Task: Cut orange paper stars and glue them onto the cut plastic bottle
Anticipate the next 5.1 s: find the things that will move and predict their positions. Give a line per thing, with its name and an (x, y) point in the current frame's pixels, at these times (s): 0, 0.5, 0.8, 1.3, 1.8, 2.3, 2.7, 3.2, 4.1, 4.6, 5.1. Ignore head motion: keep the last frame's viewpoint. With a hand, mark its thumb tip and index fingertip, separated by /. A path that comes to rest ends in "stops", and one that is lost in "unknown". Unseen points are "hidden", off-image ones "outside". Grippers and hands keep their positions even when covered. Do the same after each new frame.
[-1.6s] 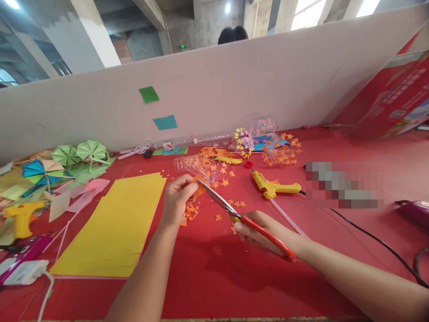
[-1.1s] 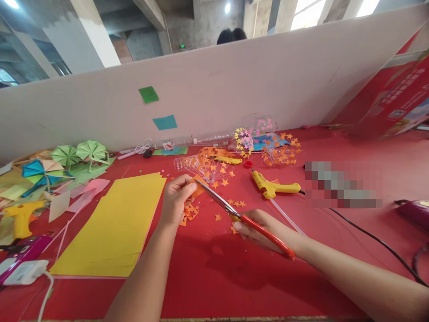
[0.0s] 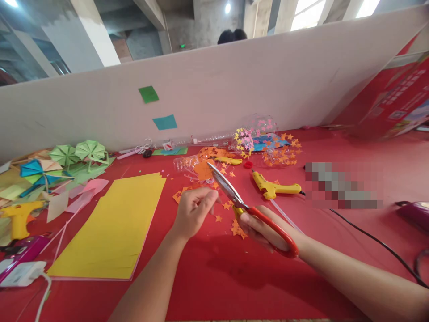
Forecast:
red and yellow scissors: (244, 207) (240, 213) stops
orange paper strip: (203, 170) (189, 173) (190, 176) (190, 177) (190, 178) (190, 178) (189, 178) (189, 178) (190, 180) (190, 177) (191, 174)
left hand: (212, 189)/(215, 206) (195, 179)/(198, 192) (194, 182)/(195, 195) (194, 184)/(195, 197) (194, 185)/(196, 196) (194, 186)/(195, 196) (193, 185)/(192, 197) (192, 186)/(190, 197) (190, 187)/(185, 199) (192, 183)/(192, 195) (193, 180)/(195, 192)
right hand: (237, 212)/(252, 234) (229, 227)/(250, 237) (232, 230)/(249, 241) (233, 230)/(247, 242) (234, 229)/(247, 246) (230, 229)/(248, 243) (231, 229)/(248, 242) (230, 234)/(250, 242) (229, 235)/(250, 239) (231, 233)/(248, 242) (230, 233)/(251, 240)

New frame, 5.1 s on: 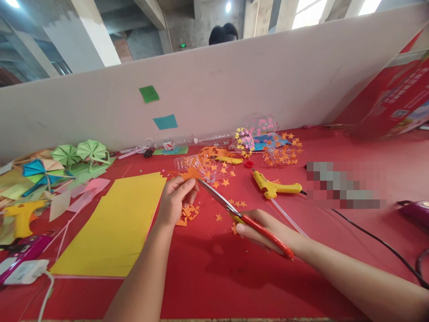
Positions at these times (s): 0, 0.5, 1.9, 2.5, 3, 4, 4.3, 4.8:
left hand: (193, 180)/(196, 191) (193, 178)/(197, 190) (202, 179)/(204, 195) (202, 181)/(204, 197) (201, 182)/(202, 198) (193, 185)/(192, 195) (194, 184)/(191, 195) (197, 184)/(198, 194)
right hand: (230, 232)/(251, 239) (232, 227)/(246, 237) (234, 222)/(244, 241) (231, 221)/(247, 241) (227, 226)/(251, 241) (231, 232)/(252, 242) (229, 229)/(250, 241) (226, 230)/(251, 239)

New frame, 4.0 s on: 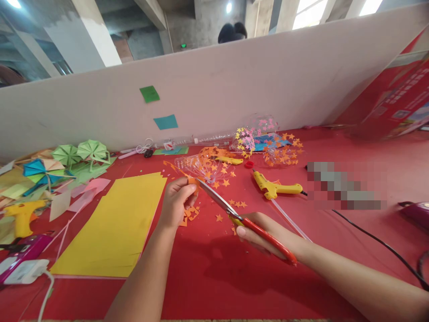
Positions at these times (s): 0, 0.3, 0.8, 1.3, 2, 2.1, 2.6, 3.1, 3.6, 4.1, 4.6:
orange paper strip: (190, 179) (190, 178) (191, 178) (193, 172) (195, 174) (196, 175) (199, 176) stops
left hand: (194, 186)/(192, 196) (194, 185)/(192, 195) (197, 184)/(198, 194) (193, 179)/(196, 187) (193, 181)/(194, 191) (194, 182)/(195, 192) (196, 182)/(197, 193) (194, 180)/(195, 191) stops

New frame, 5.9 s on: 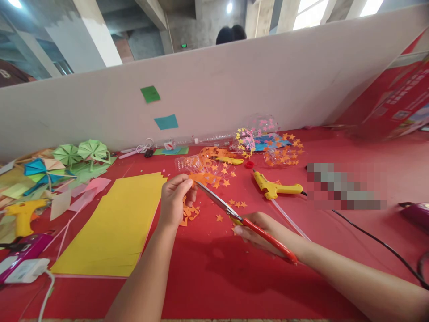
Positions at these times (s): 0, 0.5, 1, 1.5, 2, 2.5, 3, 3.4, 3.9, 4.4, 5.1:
red and yellow scissors: (239, 218) (239, 218) (239, 218) (239, 218) (239, 217) (239, 216) (239, 218) (239, 218) (240, 221) (252, 207) (253, 204)
orange paper strip: (198, 178) (199, 178) (204, 173) (206, 170) (206, 169) (207, 170) (207, 168) (205, 167) (209, 172) (207, 191) (238, 213)
left hand: (191, 180)/(193, 191) (190, 180)/(191, 191) (193, 182)/(193, 191) (199, 184)/(200, 192) (198, 185)/(200, 193) (199, 185)/(200, 194) (200, 184)/(202, 192) (200, 184)/(202, 194) (197, 184)/(199, 191) (200, 196)/(194, 203) (237, 216)/(235, 219)
right hand: (228, 235)/(251, 241) (228, 235)/(253, 238) (231, 234)/(251, 245) (232, 229)/(248, 245) (231, 230)/(252, 244) (229, 231)/(250, 243) (229, 229)/(248, 245) (226, 231)/(250, 246) (229, 236)/(255, 245) (237, 224)/(255, 231) (239, 223)/(248, 225)

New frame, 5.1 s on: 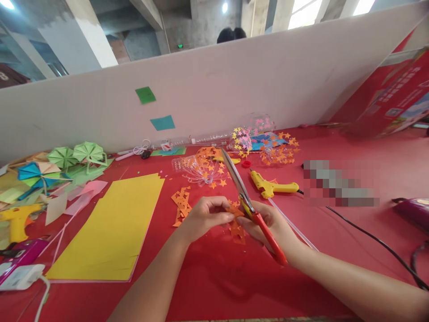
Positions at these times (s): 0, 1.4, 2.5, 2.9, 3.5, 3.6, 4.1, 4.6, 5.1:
red and yellow scissors: (249, 204) (238, 212) stops
orange paper strip: (235, 213) (218, 251) stops
left hand: (233, 215)/(232, 219) (206, 187)/(207, 194) (199, 183)/(200, 193) (198, 183)/(200, 193) (199, 183)/(200, 192) (198, 184)/(200, 193) (199, 185)/(201, 198) stops
right hand: (235, 223)/(245, 224) (226, 227)/(244, 231) (223, 227)/(249, 234) (224, 227)/(248, 235) (224, 227)/(250, 233) (224, 227)/(250, 232) (225, 231)/(250, 233) (224, 228)/(242, 238) (224, 229)/(247, 238)

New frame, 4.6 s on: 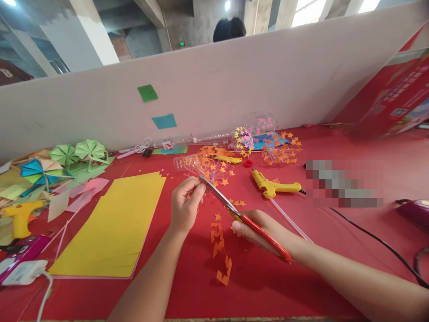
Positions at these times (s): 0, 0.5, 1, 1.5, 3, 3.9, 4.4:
red and yellow scissors: (238, 214) (238, 214) (239, 212) (257, 193) (272, 177) (244, 158) (231, 156)
orange paper strip: (220, 250) (220, 250) (220, 250) (224, 259) (196, 211) (194, 207) (194, 207)
left hand: (204, 184)/(203, 198) (203, 184)/(204, 198) (203, 184)/(204, 198) (229, 235)/(224, 245) (215, 219)/(213, 229) (234, 219)/(232, 230) (233, 217)/(231, 228)
right hand: (226, 227)/(244, 238) (226, 228)/(249, 237) (226, 225)/(250, 232) (235, 201)/(254, 216) (272, 189)/(271, 190) (252, 163)/(251, 158) (235, 162)/(235, 156)

